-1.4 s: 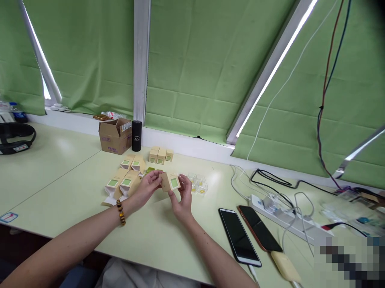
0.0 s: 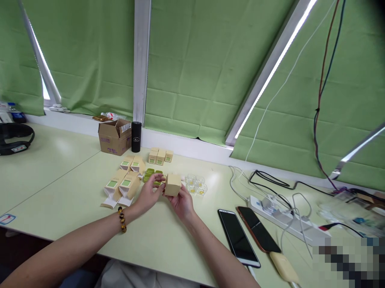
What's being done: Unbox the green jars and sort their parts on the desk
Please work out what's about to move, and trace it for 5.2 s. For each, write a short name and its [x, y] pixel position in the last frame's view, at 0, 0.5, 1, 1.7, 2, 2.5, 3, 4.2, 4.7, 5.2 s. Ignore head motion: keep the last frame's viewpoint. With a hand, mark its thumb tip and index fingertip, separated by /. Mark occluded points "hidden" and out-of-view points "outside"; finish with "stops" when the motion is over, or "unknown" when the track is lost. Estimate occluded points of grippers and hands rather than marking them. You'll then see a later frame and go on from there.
small yellow carton with green label: [173, 185] [172, 184] [167, 182] [168, 183] [168, 184] [168, 184] [169, 185] [166, 185] [164, 184] [161, 175]
green plastic jar cap: hidden hidden hidden hidden hidden hidden hidden hidden [171, 185] [180, 184]
left hand: [165, 183]/[164, 176] [170, 197]/[168, 177] [167, 191]/[165, 174] [159, 189]/[169, 177] [159, 188]/[170, 179] [159, 189]/[171, 180] [160, 193]/[167, 178] [159, 191]/[171, 177] [156, 188]/[173, 179] [154, 182]/[162, 166]
right hand: [173, 188]/[173, 180] [174, 186]/[176, 180] [172, 187]/[175, 180] [173, 189]/[175, 179] [173, 190]/[175, 179] [172, 192]/[175, 177] [180, 187]/[185, 176] [177, 188]/[174, 185] [176, 183]/[175, 186] [187, 180]/[186, 182]

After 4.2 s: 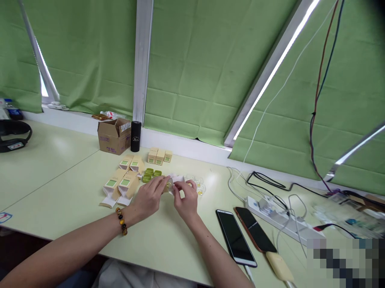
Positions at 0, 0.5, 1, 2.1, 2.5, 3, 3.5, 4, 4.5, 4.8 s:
small yellow carton with green label: [165, 185] [163, 184] [160, 175] [167, 179] [167, 181] stops
green plastic jar cap: hidden [171, 185] [180, 184] [169, 197] stops
clear plastic jar shell: [169, 185] [168, 185] [175, 183] [169, 201] stops
left hand: [158, 190]/[170, 177] [155, 188]/[173, 179] [153, 181]/[162, 166] [158, 178]/[165, 171] [159, 179]/[166, 175] [165, 189]/[165, 171] [165, 188]/[164, 172] [164, 192]/[163, 172] [167, 190]/[166, 174] [162, 186]/[166, 174]
right hand: [176, 187]/[173, 185] [175, 183]/[174, 186] [186, 180]/[185, 182] [174, 186]/[169, 181] [172, 188]/[168, 180] [176, 182]/[176, 177] [170, 185]/[173, 177] [170, 185]/[171, 179] [173, 183]/[172, 179] [174, 182]/[173, 180]

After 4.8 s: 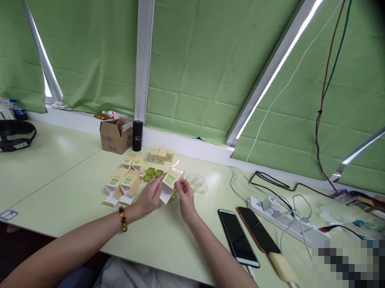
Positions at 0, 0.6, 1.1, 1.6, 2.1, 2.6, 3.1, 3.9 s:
small yellow carton with green label: [171, 179] [172, 180] [172, 181] [174, 183] [176, 183] [173, 195] [173, 183] [167, 172]
left hand: [164, 185]/[168, 173] [169, 191]/[166, 174] [168, 188]/[168, 174] [163, 181]/[167, 174] [168, 185]/[167, 185] [161, 185]/[164, 187] [164, 185]/[164, 184] [163, 176]/[161, 184]
right hand: [176, 182]/[175, 180] [177, 181]/[171, 180] [178, 180]/[172, 179] [180, 179]/[177, 178] [179, 181]/[176, 182] [185, 188]/[182, 186] [179, 189]/[179, 184] [175, 183]/[179, 178]

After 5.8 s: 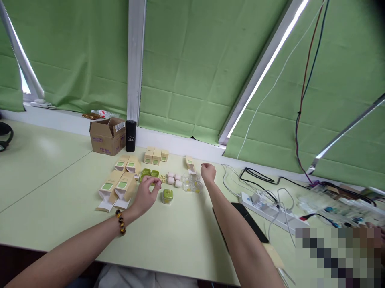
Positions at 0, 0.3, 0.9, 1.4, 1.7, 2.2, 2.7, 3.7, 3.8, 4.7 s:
green plastic jar cap: [168, 194] [168, 194] [169, 194] [172, 189] [173, 188] [182, 188] [182, 183] [175, 193] [175, 193] [170, 190]
clear plastic jar shell: [167, 198] [167, 198] [168, 199] [170, 192] [171, 190] [180, 191] [175, 183] [178, 192] [179, 191] [174, 193]
white inner jar pot: hidden hidden hidden hidden hidden [180, 191] [174, 183] hidden hidden [172, 191]
left hand: [160, 181]/[161, 186] [161, 189]/[163, 184] [164, 197]/[167, 187] [167, 186]/[167, 182] [165, 184]/[167, 180] [166, 189]/[170, 184] [164, 187]/[167, 185] [163, 191]/[168, 191] [164, 192]/[168, 193] [162, 188]/[162, 190]
right hand: [202, 164]/[201, 164] [198, 167]/[195, 165] [168, 202]/[169, 190] [171, 196]/[169, 185] [175, 194]/[169, 187] [185, 190]/[182, 186] [184, 188]/[182, 182] [176, 198]/[177, 187] [176, 199]/[177, 186] [169, 198]/[171, 185]

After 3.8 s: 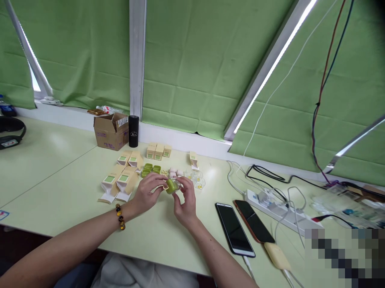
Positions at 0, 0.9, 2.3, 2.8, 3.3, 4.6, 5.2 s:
green plastic jar cap: [171, 186] [167, 183] [158, 178] [158, 178] [160, 180] [170, 186] [170, 183]
clear plastic jar shell: [177, 186] [173, 187] [200, 189] stops
white inner jar pot: hidden [172, 186] [163, 178] [163, 178] [165, 180] [169, 183] [166, 184]
left hand: [163, 186]/[168, 188] [161, 182]/[162, 184] [158, 176]/[155, 176] [159, 178]/[157, 176] [163, 181]/[161, 179] [166, 189]/[174, 177] [167, 188]/[171, 180]
right hand: [176, 193]/[176, 181] [169, 193]/[171, 179] [209, 194]/[204, 194] [210, 196]/[205, 193] [166, 189]/[170, 173] [168, 189]/[172, 177] [170, 187]/[168, 175]

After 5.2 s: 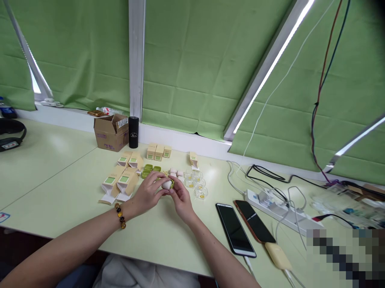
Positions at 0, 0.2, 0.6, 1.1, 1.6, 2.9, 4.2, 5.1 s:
green plastic jar cap: [171, 184] [171, 184] [163, 174] [160, 173] [172, 184] [171, 186] [162, 198] [160, 212]
white inner jar pot: [167, 185] [167, 185] [167, 185] [167, 185] [167, 185] [166, 185] [157, 170] hidden
left hand: [167, 189]/[172, 181] [167, 190]/[173, 181] [162, 174]/[163, 171] [160, 174]/[162, 172] [166, 189]/[173, 180] [164, 188]/[171, 180] [155, 170]/[158, 167] [181, 187]/[182, 186]
right hand: [170, 188]/[169, 176] [170, 189]/[168, 176] [175, 186]/[182, 172] [175, 186]/[177, 177] [173, 186]/[171, 175] [168, 191]/[168, 178] [163, 205]/[162, 190] [160, 222]/[160, 203]

